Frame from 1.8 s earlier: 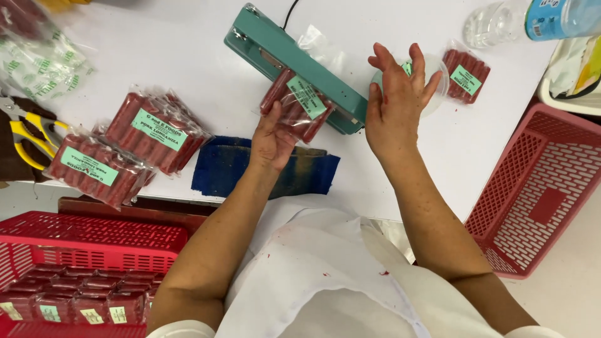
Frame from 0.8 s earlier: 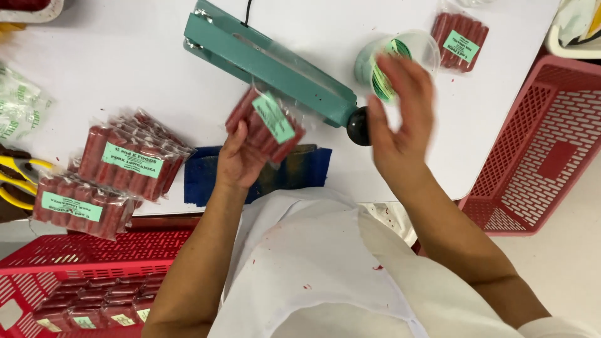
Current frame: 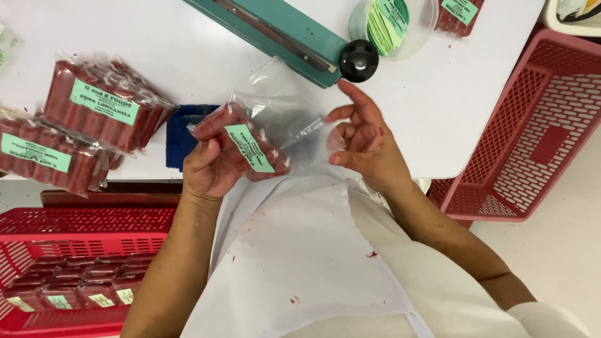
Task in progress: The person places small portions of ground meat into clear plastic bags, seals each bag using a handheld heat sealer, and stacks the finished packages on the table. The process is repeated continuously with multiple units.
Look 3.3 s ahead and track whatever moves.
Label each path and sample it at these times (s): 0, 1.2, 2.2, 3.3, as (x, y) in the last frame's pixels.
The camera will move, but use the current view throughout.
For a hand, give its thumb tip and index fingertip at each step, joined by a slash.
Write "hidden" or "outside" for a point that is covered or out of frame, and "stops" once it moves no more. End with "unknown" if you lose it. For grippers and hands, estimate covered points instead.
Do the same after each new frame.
sausage pack with green label: (242, 143) (274, 90) (263, 53) (266, 56)
teal heat sealer: (272, 30) (272, 30) (256, 20) (254, 12)
left hand: (217, 143)/(234, 117) (257, 84)/(270, 65) (243, 54)/(253, 39) (256, 60)/(258, 39)
right hand: (326, 160)/(346, 83) (349, 34)/outside (344, 34)/outside (338, 31)/outside

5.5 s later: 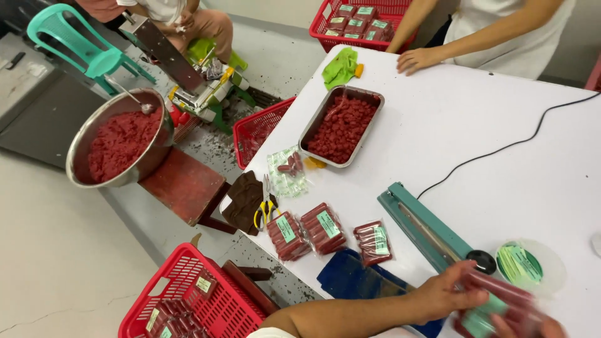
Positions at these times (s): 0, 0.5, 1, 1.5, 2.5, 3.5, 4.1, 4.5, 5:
sausage pack with green label: (495, 308) (405, 312) (408, 298) (412, 313) (396, 288) (414, 242) stops
teal heat sealer: (430, 233) (430, 233) (430, 233) (430, 233) (430, 233) (425, 218) stops
left hand: (478, 289)/(472, 262) (410, 278)/(437, 267) (406, 290)/(420, 277) (408, 313)/(416, 288) (389, 268)/(390, 264) (397, 232)/(404, 232) (395, 229)/(404, 231) stops

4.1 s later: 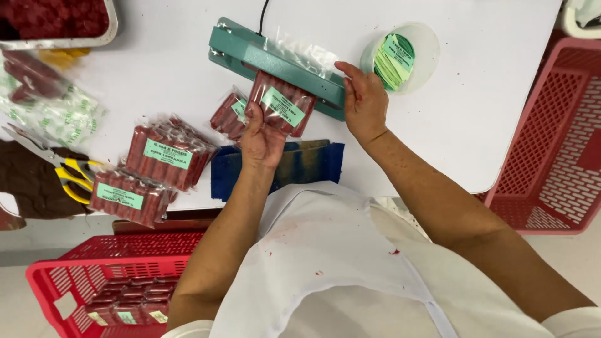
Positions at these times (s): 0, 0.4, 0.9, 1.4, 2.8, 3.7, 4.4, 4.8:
sausage pack with green label: (282, 103) (281, 104) (281, 105) (279, 104) (251, 121) (221, 168) stops
teal heat sealer: (280, 69) (281, 67) (281, 67) (281, 73) (282, 107) stops
left hand: (254, 102)/(265, 95) (252, 98)/(264, 92) (251, 98)/(266, 92) (264, 103)/(267, 95) (258, 125)/(213, 120) (387, 208)/(391, 162) (279, 194)/(312, 154) (247, 240)/(262, 161)
right hand: (349, 81)/(337, 66) (348, 81)/(336, 68) (348, 80)/(336, 68) (343, 81)/(338, 62) (372, 198)/(371, 181) (376, 163)/(327, 158) (307, 220)/(270, 184) (311, 184)/(272, 157)

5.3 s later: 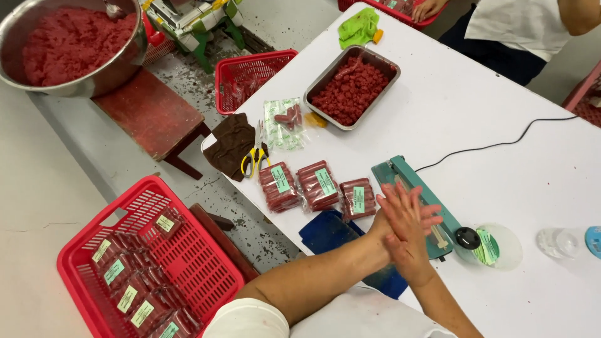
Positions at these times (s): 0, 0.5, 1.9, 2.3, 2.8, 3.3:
left hand: (376, 171)/(393, 166) (465, 279)/(492, 238) (393, 183)/(437, 189) (355, 137)/(403, 109) (436, 250)/(468, 227) (414, 185)/(450, 191)
right hand: (393, 231)/(378, 196) (451, 209)/(413, 175) (411, 209)/(406, 170) (377, 244)/(383, 190) (532, 210)/(463, 172) (421, 225)/(413, 190)

